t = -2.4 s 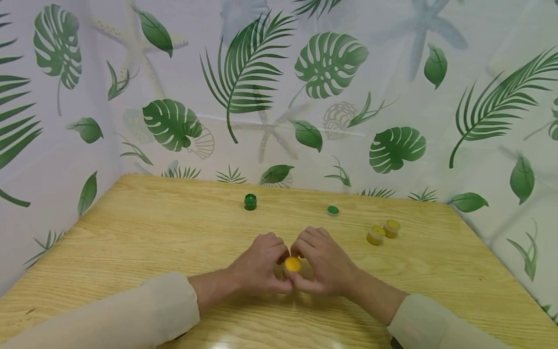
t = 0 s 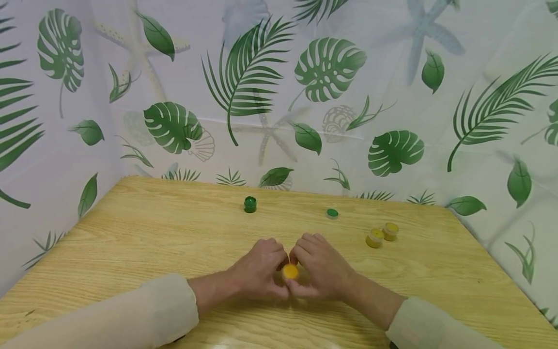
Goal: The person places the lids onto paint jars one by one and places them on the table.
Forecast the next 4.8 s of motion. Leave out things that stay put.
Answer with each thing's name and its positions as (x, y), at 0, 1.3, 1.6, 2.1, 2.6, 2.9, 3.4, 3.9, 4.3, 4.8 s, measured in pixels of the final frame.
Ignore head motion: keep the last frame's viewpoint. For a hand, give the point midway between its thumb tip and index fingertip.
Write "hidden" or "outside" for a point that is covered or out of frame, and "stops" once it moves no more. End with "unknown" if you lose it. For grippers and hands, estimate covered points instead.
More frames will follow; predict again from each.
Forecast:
yellow paint jar with bright yellow lid: (290, 271) (294, 272) (298, 272) (312, 267) (319, 262) (327, 259) (344, 247) (355, 240) stops
left hand: (294, 271) (294, 272) (291, 268) (278, 253) (264, 239) (258, 228) (254, 216) (255, 211) (254, 211) (259, 207)
right hand: (299, 264) (302, 265) (306, 264) (318, 260) (326, 255) (334, 252) (352, 240) (354, 220) (342, 210) (338, 213)

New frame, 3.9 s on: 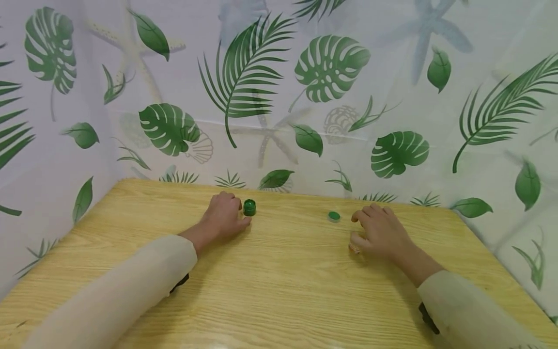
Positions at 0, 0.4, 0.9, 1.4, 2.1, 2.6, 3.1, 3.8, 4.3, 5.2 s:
green paint jar: (249, 207) (249, 207) (251, 206) (249, 209) (236, 227) (234, 241) (242, 259) (273, 263) (275, 257) (279, 261)
green jar lid: (334, 215) (334, 215) (333, 215) (332, 216) (331, 228) (323, 247) (315, 279) (303, 266) (304, 254) (300, 255)
left hand: (255, 214) (254, 214) (259, 210) (258, 212) (247, 228) (246, 240) (252, 258) (280, 262) (283, 254) (288, 258)
right hand: (356, 223) (344, 212) (340, 216) (338, 216) (336, 228) (329, 246) (321, 272) (310, 261) (312, 249) (308, 250)

